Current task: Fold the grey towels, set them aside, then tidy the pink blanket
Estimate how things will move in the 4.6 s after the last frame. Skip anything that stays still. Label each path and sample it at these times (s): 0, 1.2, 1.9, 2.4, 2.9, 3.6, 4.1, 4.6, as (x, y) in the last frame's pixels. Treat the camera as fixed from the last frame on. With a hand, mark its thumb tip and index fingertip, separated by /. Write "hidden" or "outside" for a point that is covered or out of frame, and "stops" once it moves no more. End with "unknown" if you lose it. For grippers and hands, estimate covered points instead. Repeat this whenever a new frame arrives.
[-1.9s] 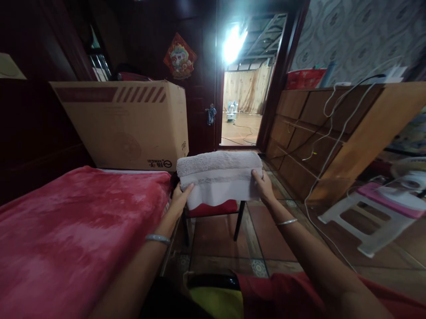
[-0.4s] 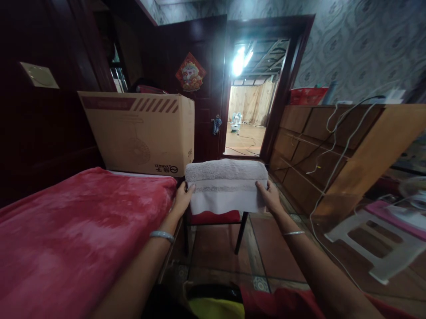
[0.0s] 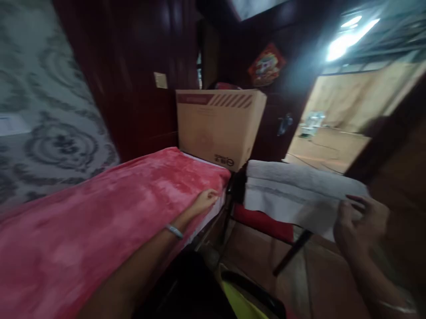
pink blanket: (106, 226) (106, 226) (106, 226) (106, 226) (26, 285) (22, 285) (33, 283) (40, 282)
left hand: (217, 198)/(217, 196) outside outside outside unknown

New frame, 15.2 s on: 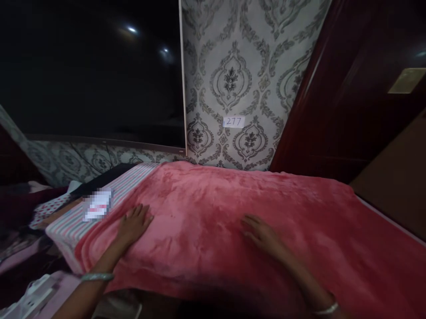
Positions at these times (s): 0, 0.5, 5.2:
pink blanket: (236, 230) (228, 218) (248, 204)
left hand: (149, 217)/(148, 208) (161, 173)/(162, 170) (235, 202)/(233, 196)
right hand: (245, 231)/(239, 221) (216, 206)/(212, 200) outside

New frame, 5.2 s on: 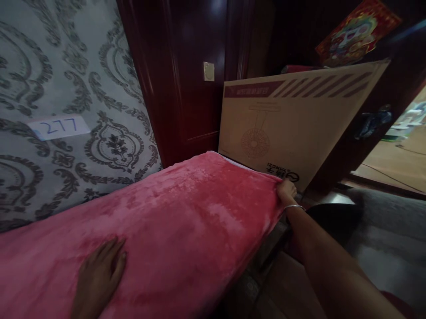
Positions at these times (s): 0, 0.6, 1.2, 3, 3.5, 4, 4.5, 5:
pink blanket: (143, 239) (144, 245) (167, 252) stops
right hand: (280, 185)/(280, 183) (270, 189)/(273, 183) (258, 197)/(258, 190) unknown

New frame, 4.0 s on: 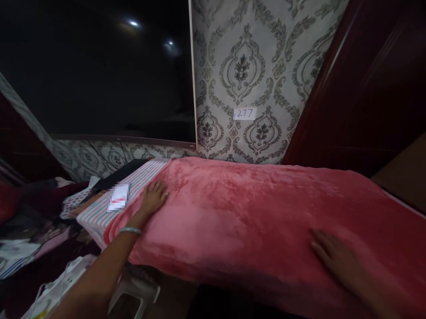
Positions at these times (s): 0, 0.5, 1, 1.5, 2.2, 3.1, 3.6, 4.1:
pink blanket: (253, 223) (253, 223) (253, 223) (235, 202) (236, 204) (232, 202) (236, 207) (234, 208)
left hand: (166, 192)/(165, 184) (195, 181)/(194, 174) (179, 163)/(176, 161) (178, 159)/(178, 155) (177, 165)/(176, 165) (185, 162)/(188, 162) (173, 161)/(170, 156) (178, 164)/(178, 165)

